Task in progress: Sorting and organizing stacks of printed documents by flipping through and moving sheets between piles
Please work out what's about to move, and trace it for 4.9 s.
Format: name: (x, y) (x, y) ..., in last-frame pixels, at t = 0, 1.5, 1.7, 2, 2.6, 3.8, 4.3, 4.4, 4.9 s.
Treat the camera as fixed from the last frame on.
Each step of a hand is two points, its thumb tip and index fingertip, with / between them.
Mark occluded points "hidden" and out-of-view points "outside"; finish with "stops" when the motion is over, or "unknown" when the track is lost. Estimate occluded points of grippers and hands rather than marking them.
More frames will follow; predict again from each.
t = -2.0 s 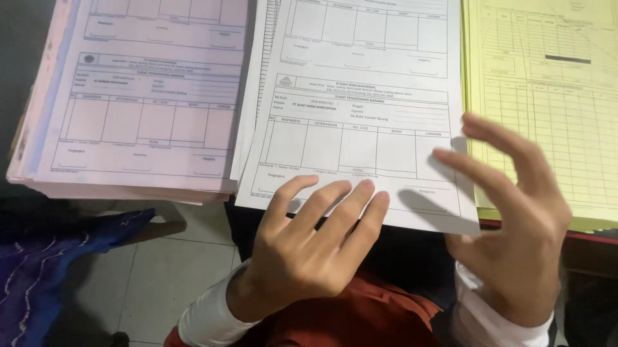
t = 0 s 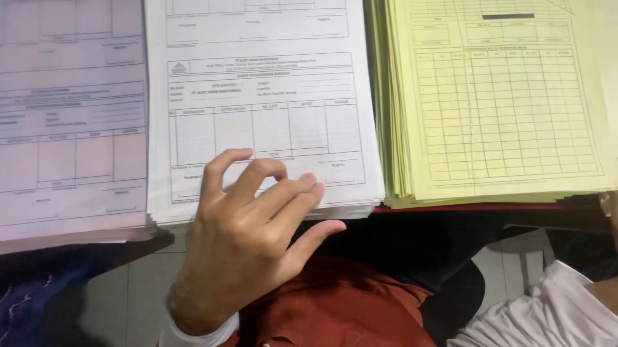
yellow form with dense grids: hidden hidden (561, 85) (542, 80) (594, 92) (538, 84) (542, 79) (513, 72) (520, 94)
left hand: (344, 223)/(317, 190) (339, 227)/(320, 191) (326, 277)/(319, 220) (354, 244)/(395, 187) (551, 292)/(511, 239) (365, 84)/(479, 52) (425, 97)/(422, 130) (397, 63)/(403, 94) (451, 25)/(468, 39)

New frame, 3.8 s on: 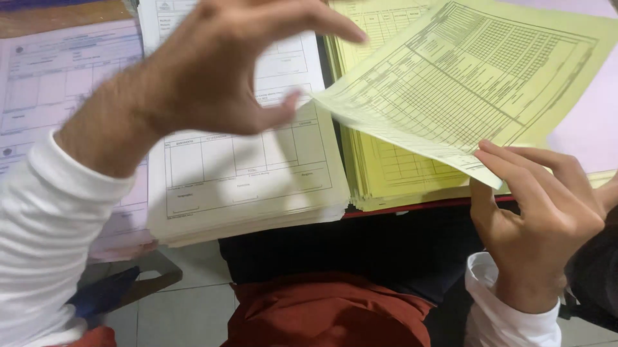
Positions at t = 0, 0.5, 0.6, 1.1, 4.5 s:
yellow form with dense grids: (468, 87) (466, 83) (446, 80) (449, 96) (449, 68)
left hand: (313, 99)/(375, 68) (365, 104)/(364, 129) (344, 83)/(348, 105) (373, 51)/(382, 60) unknown
right hand: (479, 150)/(474, 157) (531, 145)/(520, 148) (550, 147)/(536, 158) (498, 151)/(529, 121) (408, 134)/(430, 127)

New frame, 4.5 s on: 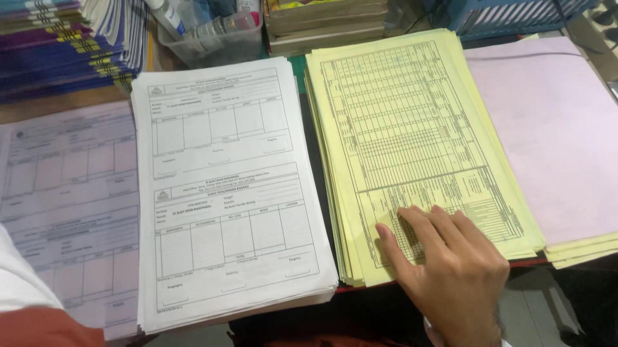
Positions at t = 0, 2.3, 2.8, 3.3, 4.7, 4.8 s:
pink sheet with four printed forms: (550, 137) (550, 137) (550, 137) (550, 137) (582, 136) (582, 137)
right hand: (380, 220)/(401, 212) (384, 203)/(399, 207) (383, 206)/(400, 208) (426, 234)/(441, 220) (588, 219)/(586, 190) (607, 223)/(595, 187)

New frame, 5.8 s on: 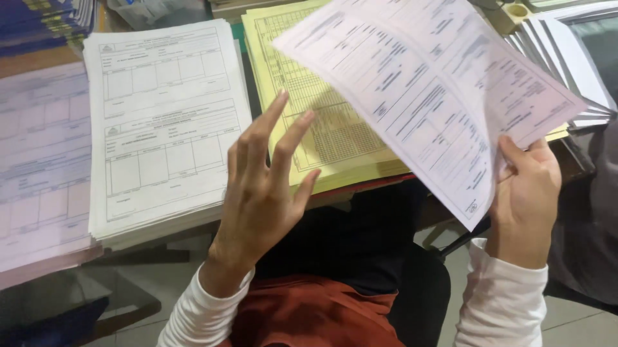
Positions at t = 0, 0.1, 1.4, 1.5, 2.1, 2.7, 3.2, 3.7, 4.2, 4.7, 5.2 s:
pink sheet with four printed forms: (435, 87) (404, 99) (22, 170) (26, 161) stops
white invoice form with round logos: (550, 123) (550, 123) (550, 123) (550, 123) (550, 123) (550, 123) (465, 73) (479, 62) (507, 73) (437, 96) (356, 143)
left hand: (319, 171)/(310, 119) (298, 154)/(302, 117) (27, 234)/(27, 222) (26, 243)/(32, 225) (60, 245)/(54, 216) (319, 179)/(315, 160) (330, 170)/(321, 169) (334, 172)/(328, 161) (334, 177)/(325, 164) (333, 173)/(329, 137) (302, 160)/(307, 168)
right hand: (509, 141)/(522, 112) (486, 138)/(492, 109) (190, 232)/(173, 200) (187, 230)/(172, 203) (230, 204)/(224, 178) (437, 132)/(433, 121) (458, 138)/(461, 120) (499, 111)/(499, 108) (581, 113)/(594, 138) (512, 154)/(507, 145) (488, 195)/(521, 179)

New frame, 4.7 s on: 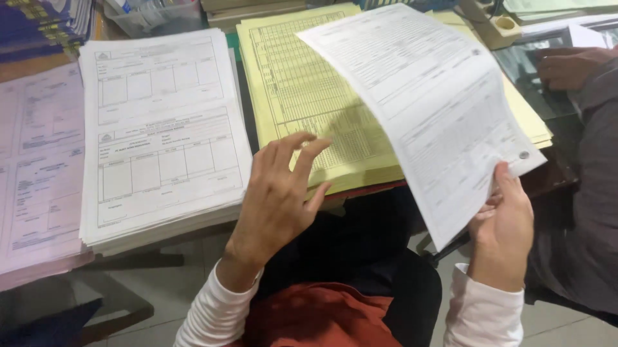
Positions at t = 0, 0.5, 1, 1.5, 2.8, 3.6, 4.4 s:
white invoice form with round logos: (430, 106) (350, 145) (325, 152) (335, 140) (330, 96) (139, 136) (156, 130)
left hand: (328, 180)/(324, 145) (298, 167)/(303, 174) (325, 179)/(330, 189) (317, 191)/(313, 194) unknown
right hand: (501, 163)/(497, 155) (476, 203)/(508, 188) (345, 205)/(354, 189) (401, 141)/(413, 123) (398, 126)/(404, 116) (240, 195)/(203, 184) (211, 223)/(208, 165)

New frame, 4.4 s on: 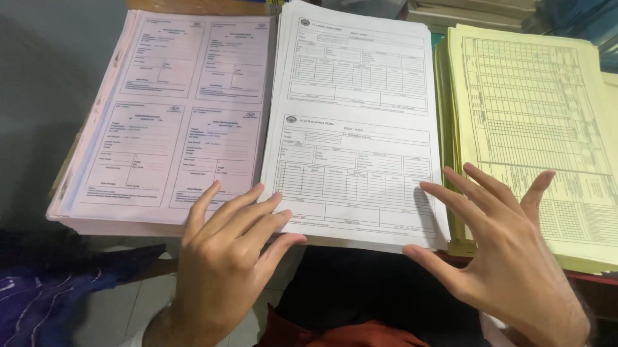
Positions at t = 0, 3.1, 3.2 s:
yellow ledger form with black bar: (612, 101) outside outside
left hand: (299, 240)/(286, 215) (543, 267)/(519, 245) (547, 267)/(539, 227)
right hand: (410, 256)/(421, 188) outside outside

